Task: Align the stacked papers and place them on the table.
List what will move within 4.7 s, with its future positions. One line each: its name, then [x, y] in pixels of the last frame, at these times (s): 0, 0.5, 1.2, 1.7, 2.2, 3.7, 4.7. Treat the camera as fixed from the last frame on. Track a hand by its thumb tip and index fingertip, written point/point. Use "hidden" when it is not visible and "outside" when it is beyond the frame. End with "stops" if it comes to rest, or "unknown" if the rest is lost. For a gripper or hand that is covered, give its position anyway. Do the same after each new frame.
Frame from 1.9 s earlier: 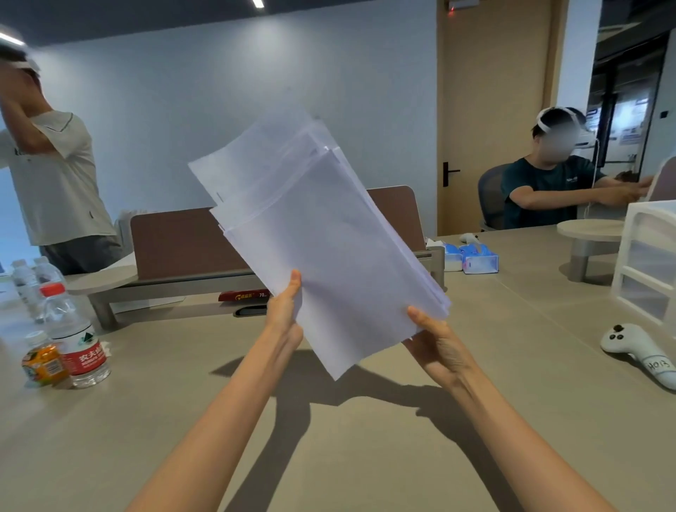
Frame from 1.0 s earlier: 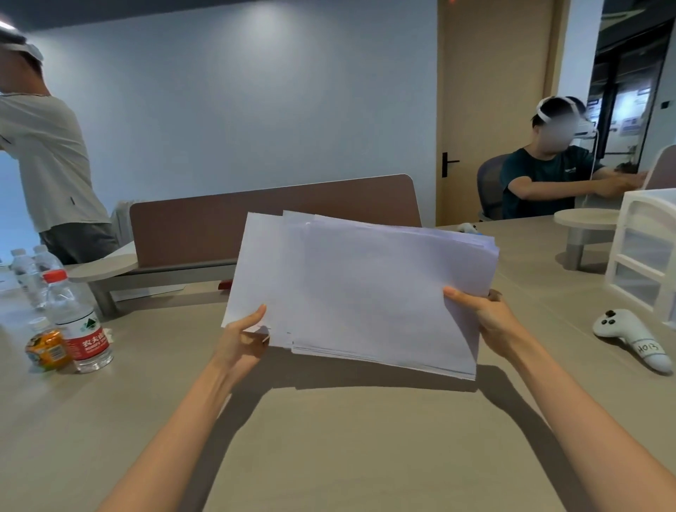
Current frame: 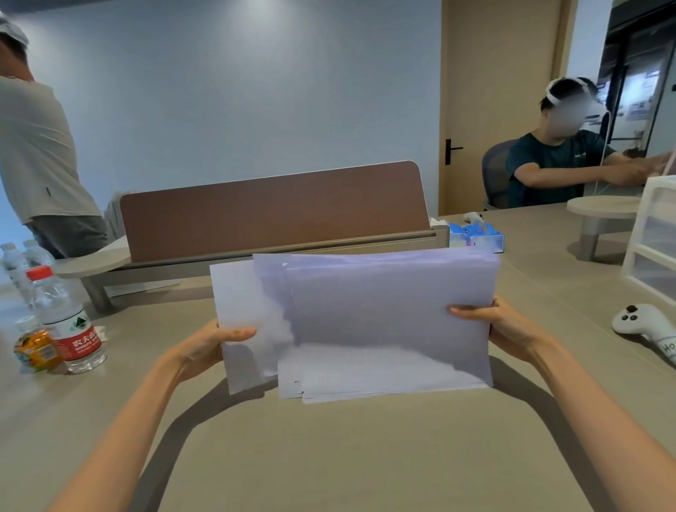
stack of white papers: [364, 324] [363, 296] [366, 320] [365, 322] [367, 328] [368, 311] [340, 235]
left hand: [259, 337]/[266, 317] [278, 299]/[281, 286] [281, 323]/[295, 301] [284, 331]/[287, 304] [281, 333]/[283, 302] [312, 312]/[308, 298] [286, 283]/[290, 269]
right hand: [450, 314]/[442, 290] [435, 288]/[434, 280] [445, 310]/[431, 287] [443, 316]/[431, 287] [452, 335]/[429, 300] [422, 301]/[425, 296] [459, 256]/[420, 250]

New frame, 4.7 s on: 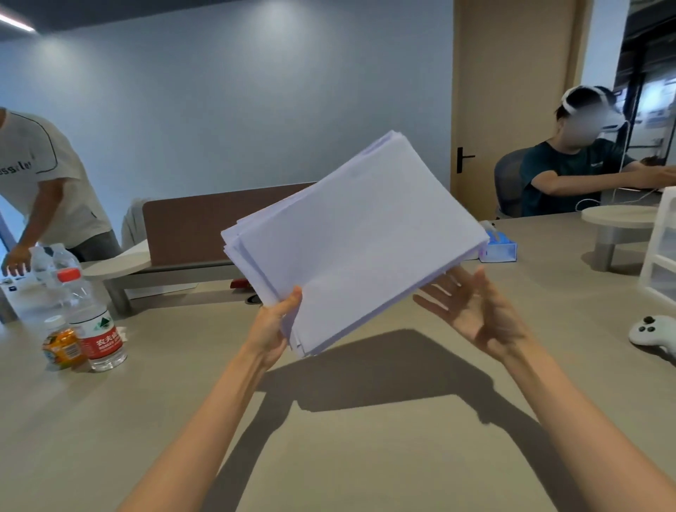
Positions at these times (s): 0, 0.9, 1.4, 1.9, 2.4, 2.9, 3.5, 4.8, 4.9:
stack of white papers: [354, 243] [395, 256] [380, 307] [383, 284] [379, 280] [379, 282] [378, 286] [377, 297] [378, 285]
left hand: [301, 288]/[306, 274] [336, 300]/[339, 287] [343, 254]/[346, 244] [344, 244]/[340, 241] [331, 221]/[327, 215] [348, 254]/[352, 248] [348, 265]/[348, 252] [340, 257]/[343, 253] [338, 242]/[344, 240]
right hand: [470, 264]/[433, 258] [425, 268]/[429, 255] [410, 265]/[412, 247] [412, 247]/[431, 231] [414, 229]/[427, 215] [423, 223]/[437, 203] [404, 215]/[389, 180] [404, 276]/[407, 265] [409, 257]/[408, 251]

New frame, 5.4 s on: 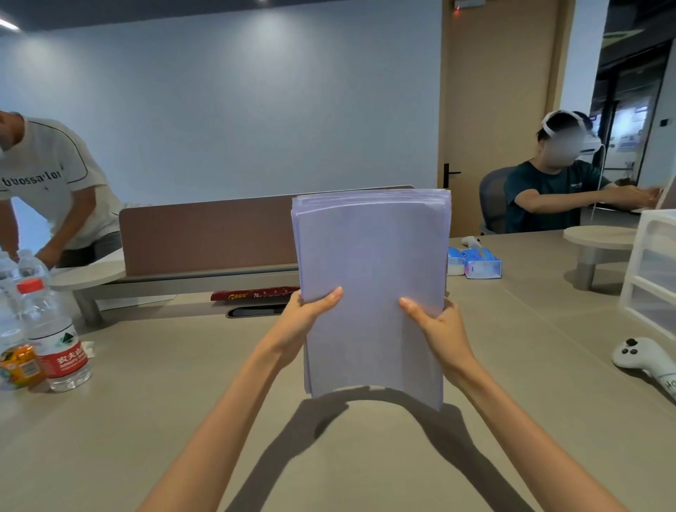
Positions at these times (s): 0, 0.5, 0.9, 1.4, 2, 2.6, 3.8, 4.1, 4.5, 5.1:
stack of white papers: [373, 296] [371, 313] [370, 311] [370, 290] [364, 341] [343, 349] [365, 333] [365, 342] stops
left hand: [344, 294]/[338, 283] [320, 307]/[326, 312] [297, 310]/[342, 314] [293, 272]/[276, 248] [308, 305]/[308, 298] [271, 324]/[276, 331] [305, 327]/[306, 313] [311, 356]/[309, 341] [293, 321]/[271, 294] [291, 314]/[259, 284]
right hand: [401, 303]/[403, 295] [396, 323]/[406, 320] [400, 317]/[403, 316] [402, 281]/[403, 283] [375, 307]/[378, 294] [418, 303]/[418, 292] [416, 329]/[420, 308] [417, 345]/[420, 329] [421, 350]/[417, 334] [422, 355]/[420, 336]

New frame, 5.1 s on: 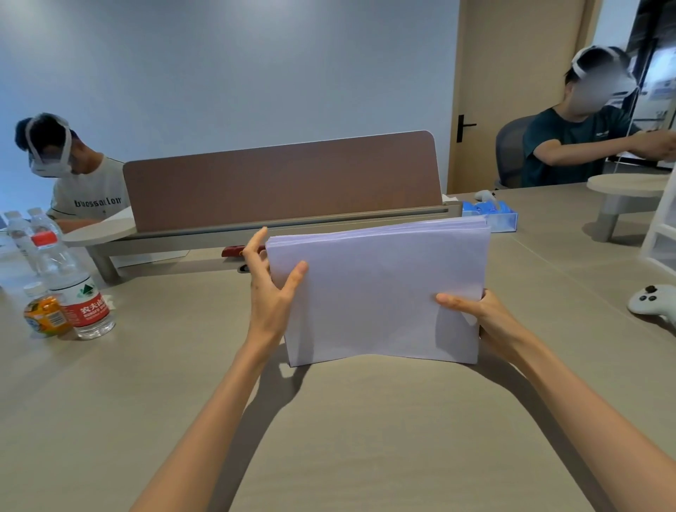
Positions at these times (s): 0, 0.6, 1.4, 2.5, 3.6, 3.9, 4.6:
stack of white papers: [380, 292] [381, 297] [378, 305] stops
left hand: [304, 261]/[271, 231] [319, 275]/[320, 260] [319, 284]/[319, 260] [318, 283]/[320, 261] [319, 280]/[319, 261] [317, 281]/[317, 263] [321, 293]/[316, 262]
right hand: [436, 299]/[434, 283] [453, 243]/[480, 193] [442, 237]/[435, 234] [454, 238]/[442, 239] [464, 286]/[461, 266] [465, 281]/[462, 267] [462, 256]/[451, 220]

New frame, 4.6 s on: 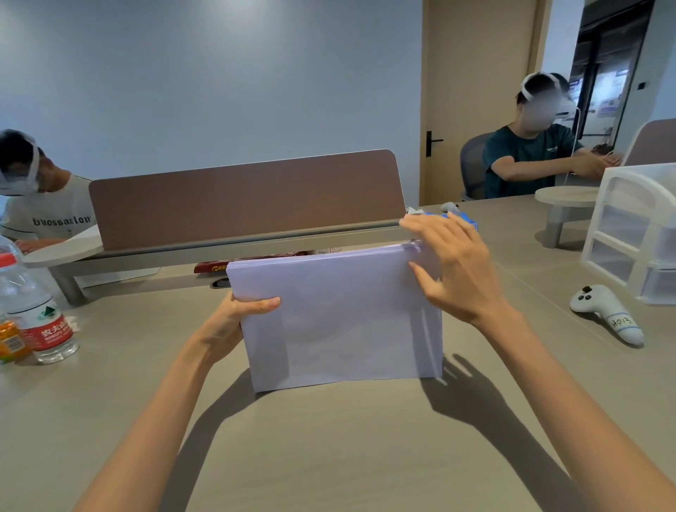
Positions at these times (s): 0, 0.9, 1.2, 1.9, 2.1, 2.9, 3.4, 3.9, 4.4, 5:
stack of white papers: [341, 317] [338, 247] [353, 258] [361, 283] [362, 283] [367, 283] [364, 288] stops
left hand: [285, 304]/[283, 275] [266, 271]/[274, 258] [287, 286]/[290, 276] [296, 230]/[303, 220] [291, 217]/[298, 215] [304, 218]/[298, 181] [325, 238]/[335, 228] [326, 250]/[327, 231] [328, 251]/[332, 234] [326, 256]/[329, 234]
right hand: [415, 265]/[405, 233] [392, 276]/[385, 260] [396, 253]/[397, 243] [391, 254]/[391, 237] [390, 231]/[389, 216] [403, 212]/[432, 181] [414, 212]/[431, 165] [412, 203]/[400, 182] [380, 215]/[359, 176] [330, 230]/[305, 189]

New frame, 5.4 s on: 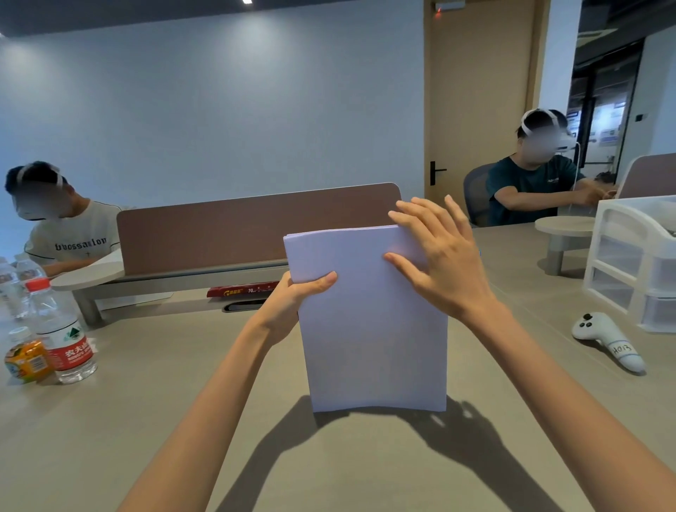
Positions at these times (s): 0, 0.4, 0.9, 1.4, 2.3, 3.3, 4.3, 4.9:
stack of white papers: [372, 318] [373, 317] [372, 293] [378, 317] [396, 329] stops
left hand: [336, 275]/[335, 261] [333, 277]/[339, 263] [325, 222]/[331, 226] [336, 266]/[346, 261] [358, 286]/[359, 297] [348, 308]/[346, 318] [354, 353]/[349, 335] [365, 378]/[346, 351]
right hand: [389, 248]/[395, 211] [412, 262]/[405, 253] [403, 237]/[400, 232] [404, 283]/[403, 267] [414, 303]/[413, 303] [425, 310]/[435, 318] [444, 342]/[455, 338] [458, 360]/[465, 340]

